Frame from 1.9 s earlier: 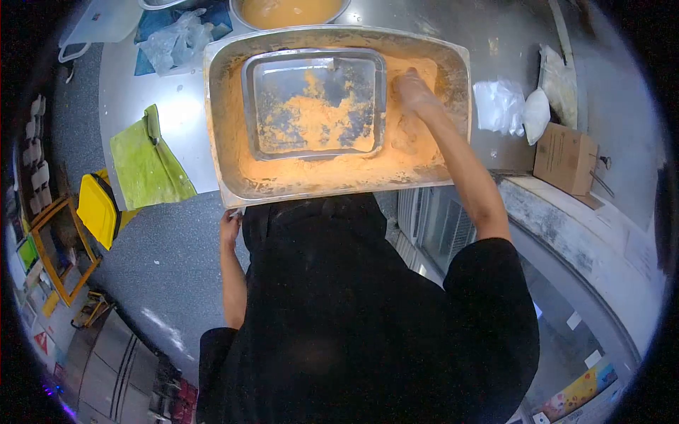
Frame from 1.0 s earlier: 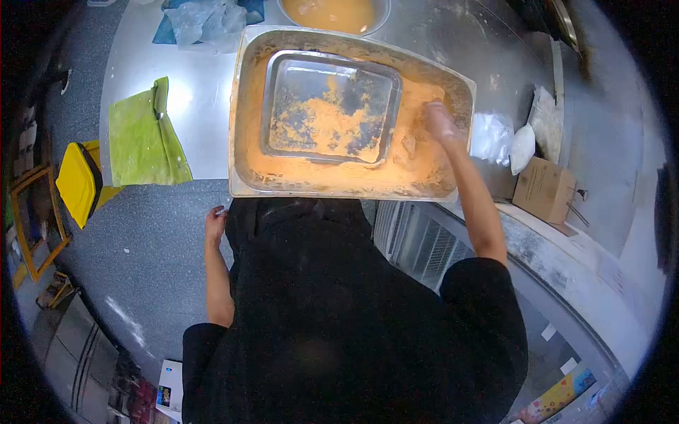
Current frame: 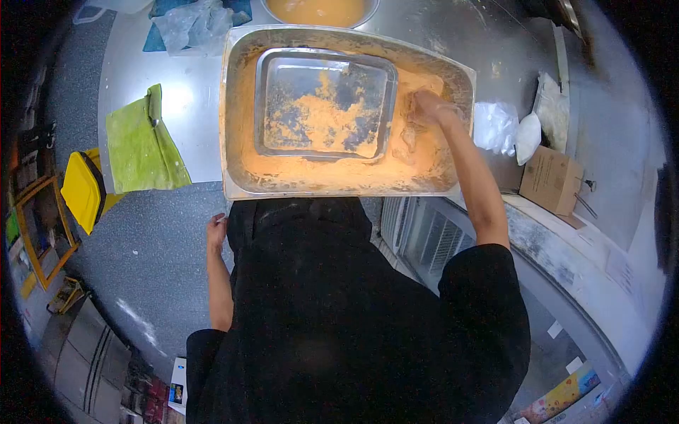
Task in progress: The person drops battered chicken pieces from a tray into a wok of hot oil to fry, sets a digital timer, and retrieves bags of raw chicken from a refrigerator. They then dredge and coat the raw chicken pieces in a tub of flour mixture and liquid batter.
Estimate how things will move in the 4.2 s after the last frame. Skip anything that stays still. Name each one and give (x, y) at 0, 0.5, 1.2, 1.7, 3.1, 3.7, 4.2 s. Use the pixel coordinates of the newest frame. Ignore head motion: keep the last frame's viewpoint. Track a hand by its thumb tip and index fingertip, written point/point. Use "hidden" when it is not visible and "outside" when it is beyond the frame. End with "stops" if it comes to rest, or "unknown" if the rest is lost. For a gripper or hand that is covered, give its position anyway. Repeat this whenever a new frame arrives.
coated raw chicken piece: (415, 105) (424, 106) (336, 2) outside (424, 87) stops
left hand: (224, 218)/(224, 213) (222, 210)/(220, 205) (223, 235)/(222, 231) (223, 236)/(224, 233) (226, 201)/(225, 197) (226, 215)/(225, 210) (219, 215)/(219, 211)
right hand: (418, 111)/(416, 100) (445, 105)/(442, 99) outside outside (416, 139)/(420, 129) (415, 135)/(416, 124) (410, 131)/(411, 121)

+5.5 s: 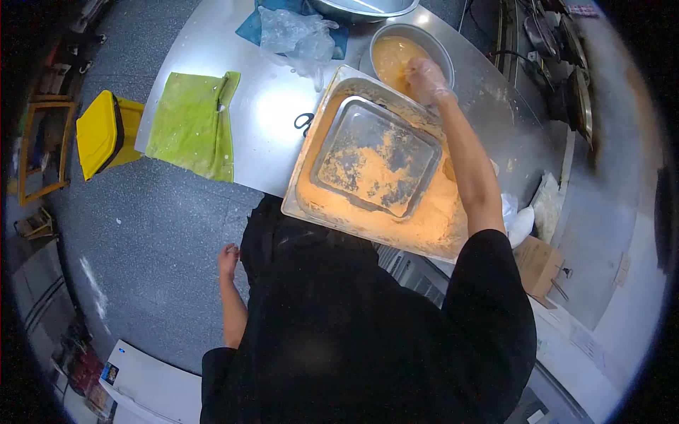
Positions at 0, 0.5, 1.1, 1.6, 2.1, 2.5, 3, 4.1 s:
coated raw chicken piece: (450, 170) (450, 170) (450, 170) (454, 171) (426, 192) (422, 200) (426, 205) (415, 216)
coated raw chicken piece: (406, 76) (410, 65) (449, 171) (454, 176) hidden hidden hidden hidden
left hand: (235, 247)/(234, 244) (232, 237)/(231, 233) (245, 214)/(245, 210) (257, 220)/(256, 217) (256, 223)/(255, 219) (258, 223)/(257, 219) (253, 224)/(252, 220) (247, 223)/(246, 220)
right hand: (414, 73)/(411, 68) (424, 67)/(423, 57) (448, 205)/(451, 202) (450, 188)/(456, 183) (430, 205)/(439, 187) (434, 211)/(439, 199) (433, 212)/(438, 202) (421, 216)/(427, 204)

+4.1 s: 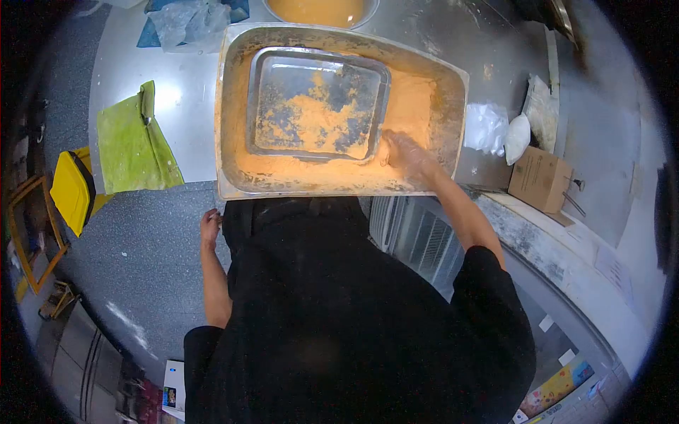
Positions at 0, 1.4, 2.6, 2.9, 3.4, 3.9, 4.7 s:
coated raw chicken piece: (386, 152) (390, 138) (389, 145) (391, 144) (392, 144) (372, 163) (392, 143)
right hand: (384, 152)/(389, 135) (392, 156)/(392, 130) (385, 156)/(389, 138) (377, 153)/(378, 142) (393, 153)/(392, 136) (378, 168)/(378, 149) (388, 152)/(394, 141)

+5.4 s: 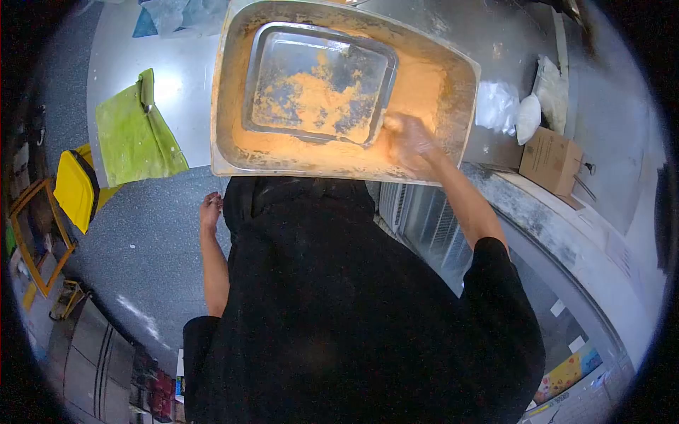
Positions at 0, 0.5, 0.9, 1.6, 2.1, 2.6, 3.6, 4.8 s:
coated raw chicken piece: (392, 124) (395, 124) (399, 121) (402, 126) (404, 142) (419, 123) (312, 86) hidden
coated raw chicken piece: hidden hidden hidden hidden hidden hidden (401, 134) (292, 85)
left hand: (216, 197)/(218, 192) (218, 197)/(219, 192) (218, 195)/(218, 191) (216, 195)/(217, 191) (219, 196)/(219, 191) (226, 201)/(225, 197) (238, 212)/(237, 208) (237, 270)/(237, 266)
right hand: (391, 130)/(391, 117) (402, 136)/(407, 119) (400, 121)/(412, 114) (404, 138)/(408, 129) (413, 153)/(404, 137) (418, 135)/(408, 123) (402, 133)/(405, 125) (298, 91)/(280, 72)

